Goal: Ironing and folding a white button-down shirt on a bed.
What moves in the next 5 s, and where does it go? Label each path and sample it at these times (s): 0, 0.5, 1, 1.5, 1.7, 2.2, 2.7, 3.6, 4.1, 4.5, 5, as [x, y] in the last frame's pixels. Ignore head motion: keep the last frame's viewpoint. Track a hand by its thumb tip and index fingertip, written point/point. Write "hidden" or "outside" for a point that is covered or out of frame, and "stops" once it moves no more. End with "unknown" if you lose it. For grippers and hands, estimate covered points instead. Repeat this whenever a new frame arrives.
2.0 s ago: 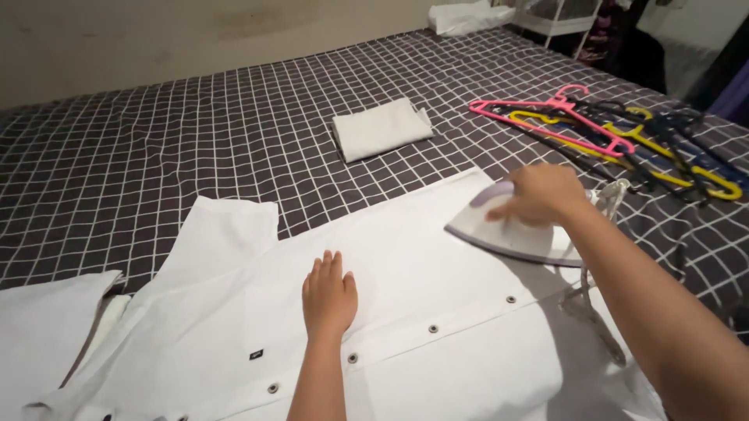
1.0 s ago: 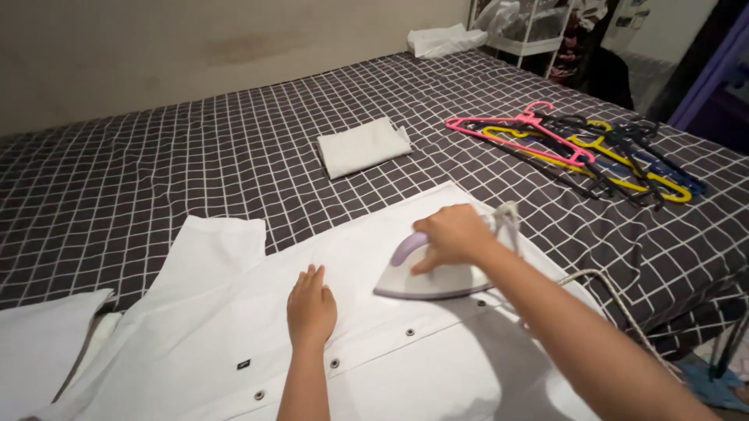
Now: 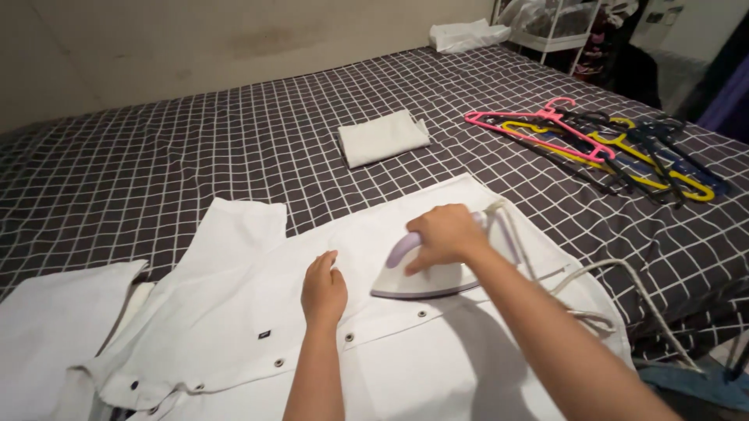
white and purple clothes iron: [435, 264] [449, 261] [500, 250] [424, 268] [380, 283] [300, 288] [300, 302] [391, 271] [316, 303] [224, 326] [216, 319]
left hand: [332, 270]/[335, 253] [292, 310]/[287, 297] [240, 336]/[228, 315] [241, 332]/[227, 311] [240, 332]/[226, 311] [234, 333]/[219, 312] [217, 335]/[214, 312] [184, 345]/[164, 324] [174, 348]/[156, 327] [154, 355]/[144, 328] [145, 356]/[137, 327]
right hand: [411, 274]/[421, 243] [423, 270]/[431, 233] [475, 253]/[485, 208] [400, 280]/[411, 245] [352, 297]/[363, 263] [254, 295]/[277, 267] [265, 317]/[286, 282] [352, 267]/[378, 242] [293, 318]/[313, 280] [180, 340]/[207, 302] [167, 327]/[201, 290]

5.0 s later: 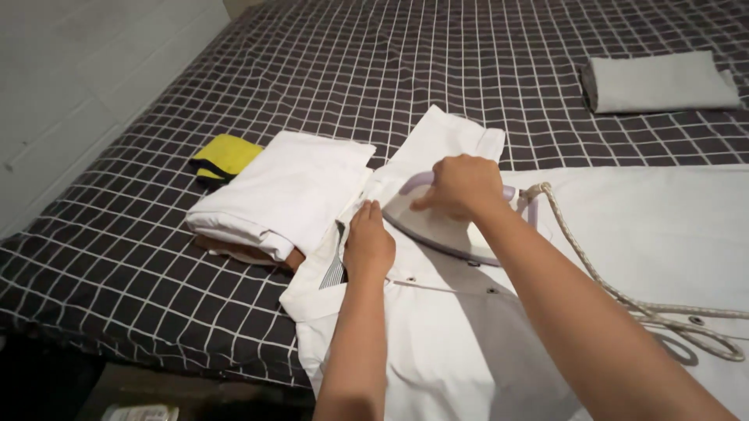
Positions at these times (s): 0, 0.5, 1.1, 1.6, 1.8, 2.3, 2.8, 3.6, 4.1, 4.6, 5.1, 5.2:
white and purple clothes iron: [454, 222] [462, 243] [445, 214] [466, 240] [472, 246] [455, 221] [444, 206] [471, 245] [450, 217] [444, 204] [477, 242] [492, 243]
right hand: [415, 212]/[445, 191] [430, 243]/[454, 212] [407, 203]/[435, 180] [436, 238]/[459, 218] [436, 245]/[463, 219] [416, 217]/[444, 188] [407, 196]/[434, 176] [437, 243]/[464, 216] [412, 205]/[438, 183] [406, 198]/[435, 185] [446, 242]/[470, 214] [461, 245]/[485, 222]

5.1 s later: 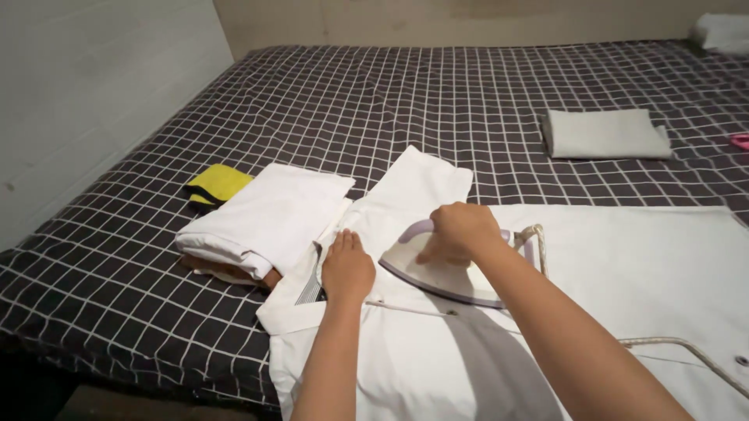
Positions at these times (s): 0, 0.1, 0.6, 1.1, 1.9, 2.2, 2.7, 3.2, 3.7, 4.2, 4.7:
white and purple clothes iron: [451, 267] [463, 268] [582, 262] [568, 287] [501, 259] [507, 279] [508, 269] [500, 253] [504, 260] [510, 272] [501, 249]
right hand: [422, 266]/[444, 241] [435, 269]/[457, 248] [547, 247]/[580, 245] [546, 290]/[556, 256] [467, 247]/[494, 241] [481, 277]/[501, 252] [475, 261]/[498, 240] [467, 239]/[490, 220] [473, 255]/[497, 239] [483, 264]/[503, 245] [467, 235]/[489, 223]

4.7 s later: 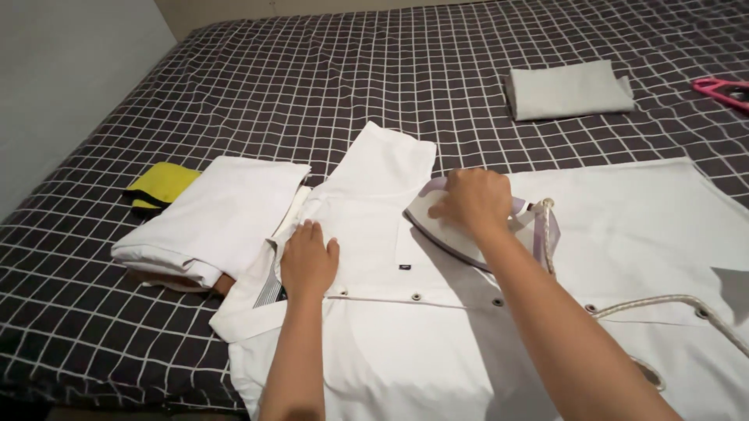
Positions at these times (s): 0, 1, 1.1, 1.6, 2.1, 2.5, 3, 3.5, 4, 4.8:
white and purple clothes iron: [470, 227] [486, 257] [486, 255] [475, 231] [477, 243] [486, 258] [437, 230] [395, 219] [474, 246] [551, 266]
right hand: [434, 214]/[457, 199] [457, 259]/[477, 231] [454, 257]/[481, 231] [437, 222]/[461, 201] [452, 246]/[471, 222] [456, 259]/[479, 228] [408, 236]/[425, 206] [365, 228]/[384, 199] [448, 252]/[463, 219] [531, 269]/[539, 230]

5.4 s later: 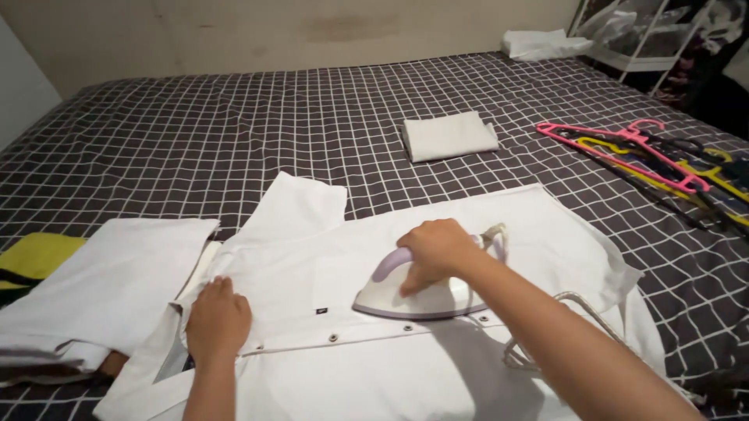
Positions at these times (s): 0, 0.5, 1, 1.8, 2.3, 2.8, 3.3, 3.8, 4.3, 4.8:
white and purple clothes iron: [421, 287] [548, 250] [531, 264] [577, 220] [590, 246] [585, 220] [574, 235] [528, 256] [500, 224] [434, 225]
left hand: [236, 296]/[224, 280] [237, 297]/[227, 282] [340, 266]/[328, 250] [452, 262]/[432, 237] [451, 265]/[431, 240] [452, 263]/[434, 239] [442, 258]/[433, 239] [407, 260]/[396, 241] [349, 252]/[334, 237] [338, 253]/[331, 237]
right hand: [407, 296]/[405, 256] [534, 257]/[538, 218] [509, 269]/[523, 242] [545, 200]/[579, 186] [561, 242]/[583, 215] [551, 204]/[584, 194] [561, 240]/[560, 207] [500, 261]/[516, 227] [467, 220]/[494, 199] [411, 233]/[423, 207]

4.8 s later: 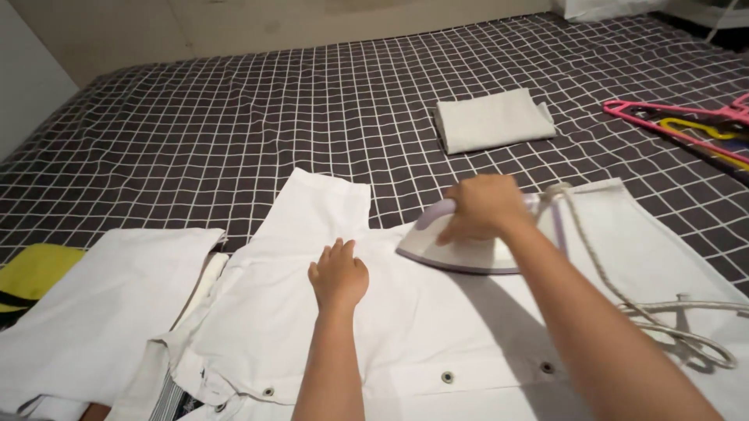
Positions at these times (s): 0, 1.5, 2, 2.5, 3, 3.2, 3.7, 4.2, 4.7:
white and purple clothes iron: [470, 239] [524, 297] [447, 282] [439, 278] [439, 279] [448, 295] [574, 286] [680, 292] [630, 305]
left hand: [356, 261]/[349, 240] [362, 294]/[348, 271] [356, 292]/[339, 269] [341, 289]/[337, 275] [344, 296]/[343, 281] [349, 295]/[343, 278] [354, 302]/[343, 284] stops
right hand: [442, 248]/[456, 215] [506, 307]/[510, 265] [408, 276]/[433, 248] [413, 291]/[419, 244] [409, 289]/[417, 242] [436, 309]/[434, 244] [544, 287]/[567, 253] [644, 285]/[664, 239] [603, 310]/[615, 272]

